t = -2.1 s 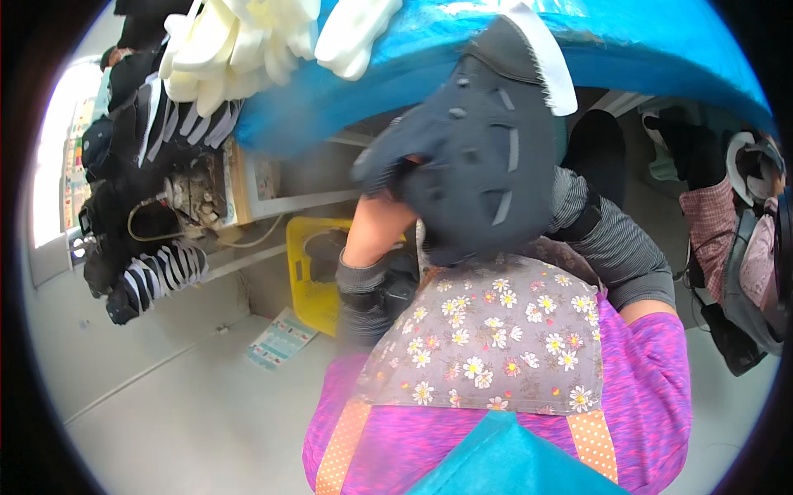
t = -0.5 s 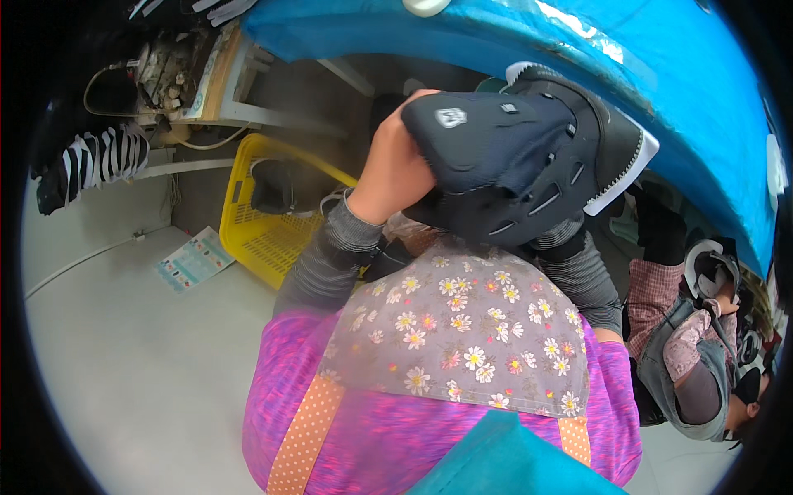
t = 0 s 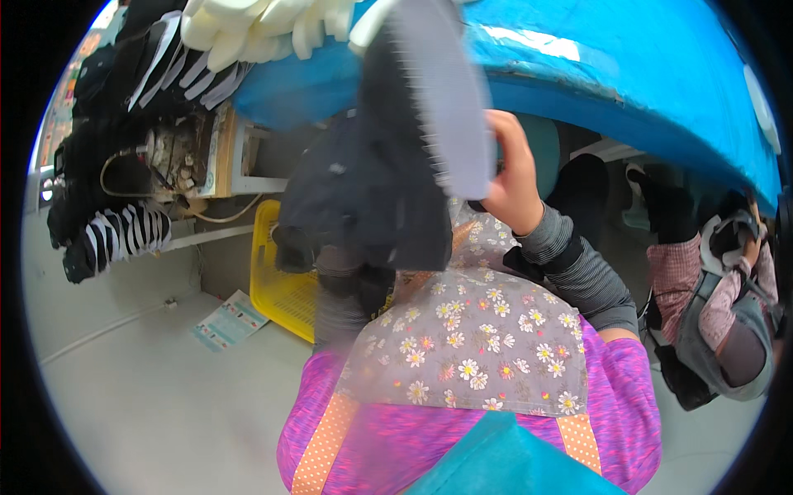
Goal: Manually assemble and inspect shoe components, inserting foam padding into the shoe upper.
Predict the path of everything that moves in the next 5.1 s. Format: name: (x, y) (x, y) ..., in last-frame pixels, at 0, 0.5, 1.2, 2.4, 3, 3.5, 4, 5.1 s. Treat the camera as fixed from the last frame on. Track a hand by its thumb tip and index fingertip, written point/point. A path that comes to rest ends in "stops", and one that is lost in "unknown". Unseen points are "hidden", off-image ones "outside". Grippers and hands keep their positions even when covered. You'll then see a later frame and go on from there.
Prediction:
navy shoe upper with white edging: (384, 155) (332, 152) (305, 201) (570, 137) (594, 192) (607, 201) (595, 196) (586, 226)
left hand: (373, 170)/(360, 140) (365, 145)/(390, 124) (369, 139)/(388, 111) (468, 147)/(472, 155) (517, 174)/(498, 158) (543, 215)/(498, 204) (514, 204)/(480, 202) (515, 178)/(508, 151)
right hand: (453, 163)/(463, 126) (404, 147)/(422, 122) (426, 183)/(433, 143) (487, 128)/(481, 118) (558, 116)/(549, 89) (560, 106)/(551, 124) (538, 126)/(538, 138) (559, 168)/(576, 124)

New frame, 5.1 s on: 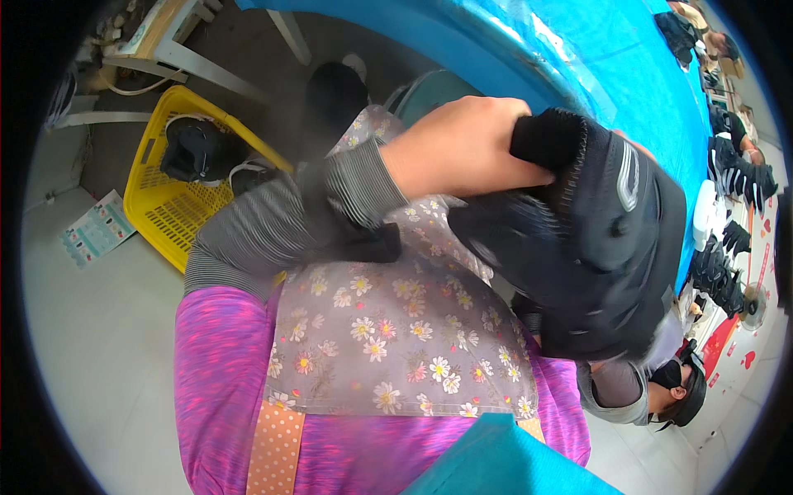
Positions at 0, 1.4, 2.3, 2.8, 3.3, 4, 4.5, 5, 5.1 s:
navy shoe upper with white edging: (582, 235) (570, 225) (588, 235) (580, 236) (564, 245) (549, 241) (510, 230) (558, 248) (582, 236)
left hand: (527, 161)/(525, 131) (537, 224)/(495, 203) (536, 244)/(523, 206) (517, 241)/(518, 219) (483, 240)/(484, 215) (492, 227)/(503, 206) (467, 180)/(460, 158) (500, 174)/(511, 164) (502, 196)/(520, 180)
right hand: (590, 177)/(613, 150) (562, 114)/(553, 132) (565, 175)/(531, 172) (544, 177)/(513, 168) (541, 191)/(516, 173) (546, 190)/(527, 163) (579, 162)/(579, 131) (589, 166)/(588, 155) (587, 171)/(581, 159)

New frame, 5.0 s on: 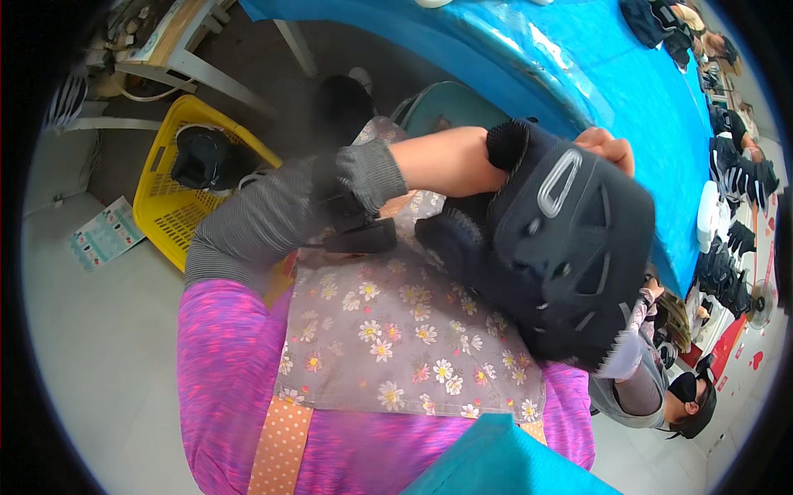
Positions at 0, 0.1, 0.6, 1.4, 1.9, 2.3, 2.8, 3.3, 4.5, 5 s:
navy shoe upper with white edging: (558, 247) (580, 235) (596, 243) (590, 210) (594, 236) (596, 238) (539, 265) (587, 204) (594, 183) (582, 191)
left hand: (500, 178)/(511, 168) (503, 199)/(520, 184) (543, 210)/(508, 198) (541, 239)/(486, 237) (550, 257)/(535, 223) (537, 188)/(516, 176) (493, 177)/(490, 160) (511, 188)/(497, 176) (534, 150)/(542, 128) (510, 138)/(519, 114)
right hand: (584, 166)/(584, 156) (582, 170)/(577, 160) (599, 147)/(582, 151) (545, 175)/(523, 173) (566, 174)/(541, 164) (588, 175)/(572, 152) (560, 202)/(560, 178) (580, 173)/(562, 146) (550, 143)/(528, 121) (534, 144)/(518, 120)

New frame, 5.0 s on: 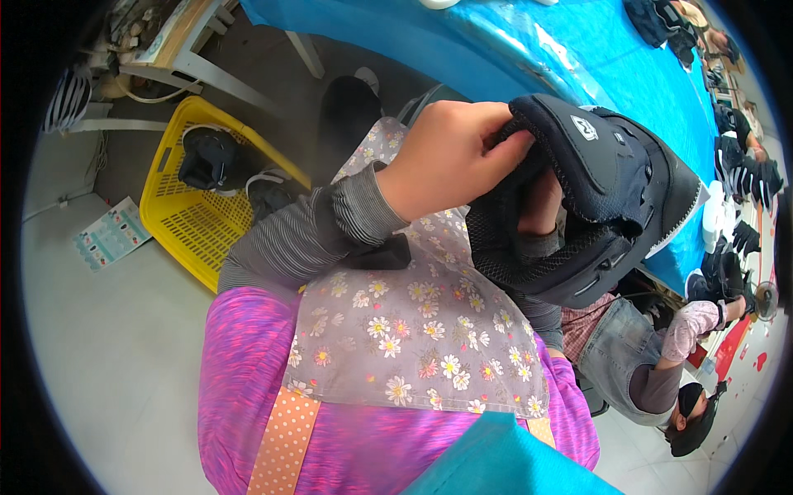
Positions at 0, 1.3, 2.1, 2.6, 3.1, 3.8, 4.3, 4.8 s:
navy shoe upper with white edging: (589, 198) (579, 157) (410, 70) (502, 65) (438, 56) (353, 96) (213, 186) (274, 206)
left hand: (517, 144)/(527, 120) (511, 121)/(507, 90) (433, 68)/(450, 73) (361, 61)/(451, 71) (353, 61)/(369, 56) (325, 156)/(300, 116) (239, 233)/(226, 232) (288, 231)/(281, 245)
right hand: (542, 150)/(526, 126) (534, 147)/(534, 120) (505, 77)/(507, 68) (572, 81)/(552, 77) (472, 140)/(449, 97) (372, 122)/(371, 112) (367, 149)/(359, 147) (401, 146)/(394, 147)

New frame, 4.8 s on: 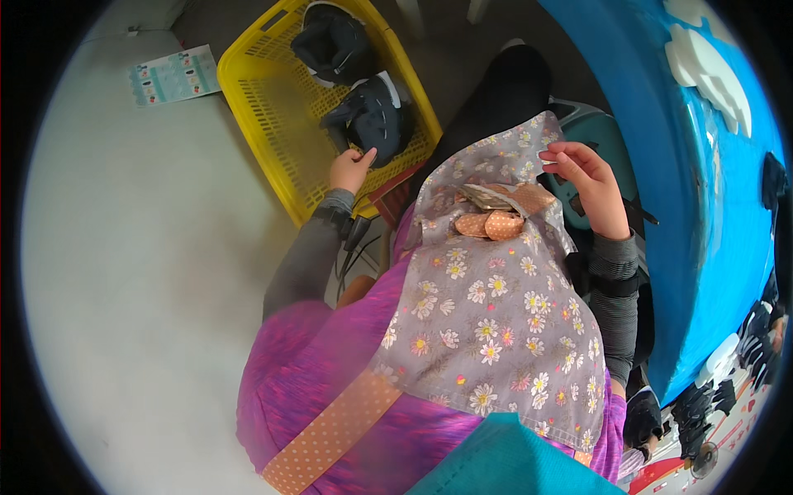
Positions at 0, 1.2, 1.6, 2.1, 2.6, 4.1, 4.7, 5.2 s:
navy shoe upper with white edging: (372, 120) (373, 120) (381, 116) (382, 114) (380, 113) (365, 101) hidden hidden
white foam padding piece: hidden hidden hidden hidden hidden (715, 55) (720, 67) (721, 75)
left hand: (375, 152)/(359, 162) (367, 138)/(338, 123) (382, 152)/(354, 133) (371, 137)/(347, 127) (361, 147)/(359, 141) (389, 104)/(373, 111) unknown
right hand: (563, 155)/(551, 149) (597, 180)/(584, 172) (598, 189)/(586, 183) (603, 194)/(591, 186) (601, 199)/(590, 191) (614, 206)/(606, 194) (617, 216)/(609, 204) (641, 236)/(637, 224)

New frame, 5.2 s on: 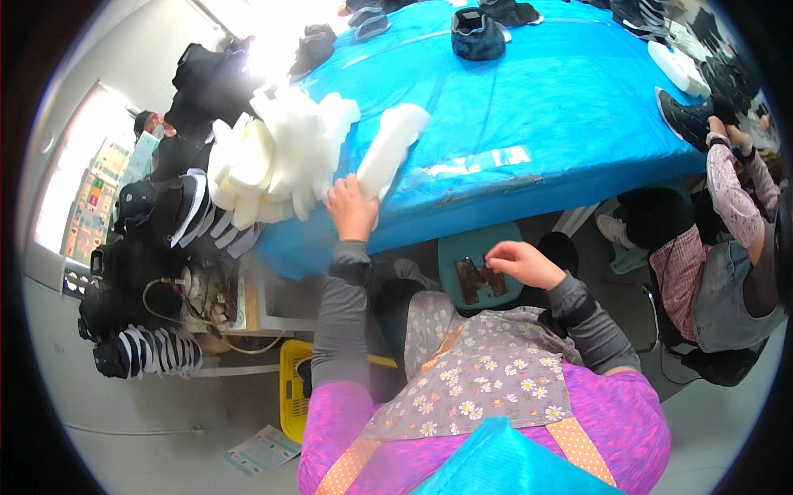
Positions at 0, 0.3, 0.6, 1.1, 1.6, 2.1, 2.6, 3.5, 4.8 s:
white foam padding piece: (389, 148) (409, 184) (402, 190) (470, 87) (466, 71) (449, 150) (433, 198) (408, 256) (433, 294)
black shoe upper with gray lining: (477, 35) (477, 35) (477, 35) (477, 35) (481, 32) (465, 84) (477, 137) stops
left hand: (372, 196)/(357, 183) (378, 203)/(375, 190) (377, 209)/(353, 183) (420, 183)/(415, 167) (422, 188)/(418, 175) (414, 184)/(407, 171) (394, 221)/(376, 195) (327, 249)/(323, 245) (430, 268)/(439, 239)
right hand: (492, 262)/(489, 261) (437, 215)/(427, 195) (451, 180)/(447, 169) (495, 66)/(494, 73) (486, 45)/(485, 36) (464, 96)/(470, 100) (481, 153)/(482, 169) (480, 260)/(470, 238) (464, 271)/(463, 245)

